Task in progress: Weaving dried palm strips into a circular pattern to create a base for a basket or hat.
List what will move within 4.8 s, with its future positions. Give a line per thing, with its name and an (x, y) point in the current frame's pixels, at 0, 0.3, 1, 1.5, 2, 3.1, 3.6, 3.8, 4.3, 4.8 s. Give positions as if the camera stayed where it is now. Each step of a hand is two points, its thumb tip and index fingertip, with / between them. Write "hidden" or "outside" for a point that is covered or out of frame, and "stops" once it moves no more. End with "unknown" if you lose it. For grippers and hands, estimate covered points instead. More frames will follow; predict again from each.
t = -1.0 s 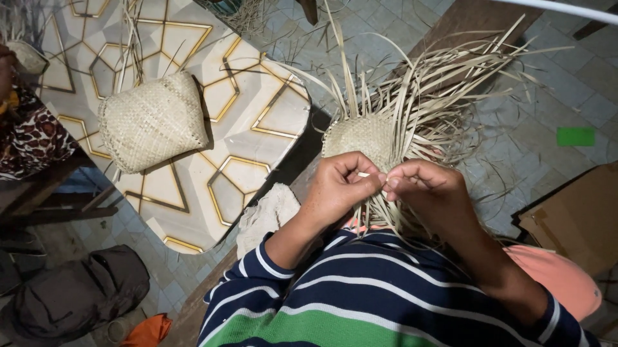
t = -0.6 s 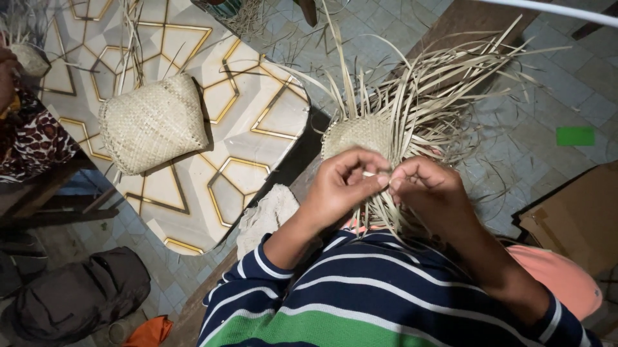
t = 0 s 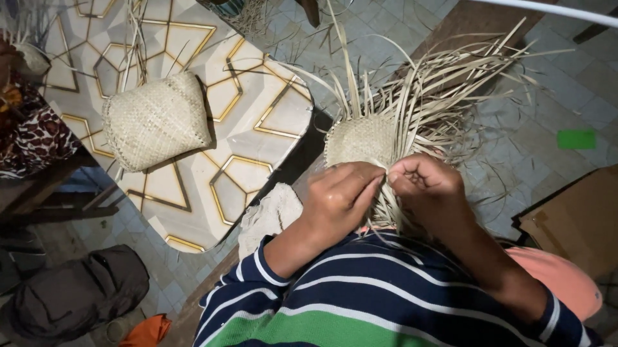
right hand: (395, 182)/(393, 180) (391, 182)/(390, 180) (394, 183)/(391, 183) (394, 177)/(392, 177) (395, 174)/(396, 167) (396, 171)/(399, 164) (395, 174)/(396, 170) (396, 175)/(394, 170) (393, 177)/(394, 171) (385, 174)/(388, 167)

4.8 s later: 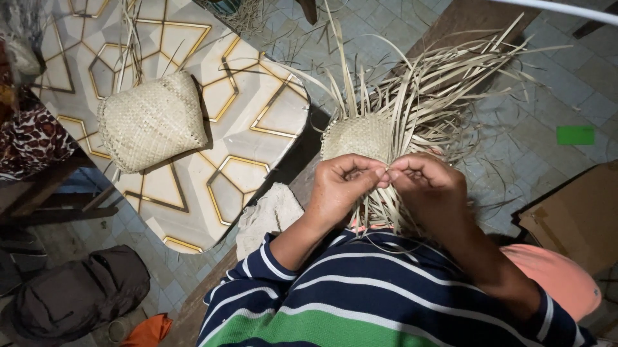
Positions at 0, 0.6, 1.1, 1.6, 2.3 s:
right hand: (384, 173)/(387, 167) (394, 175)/(393, 175) (413, 164)/(410, 161) (395, 173)/(394, 173) (396, 182)/(392, 180)

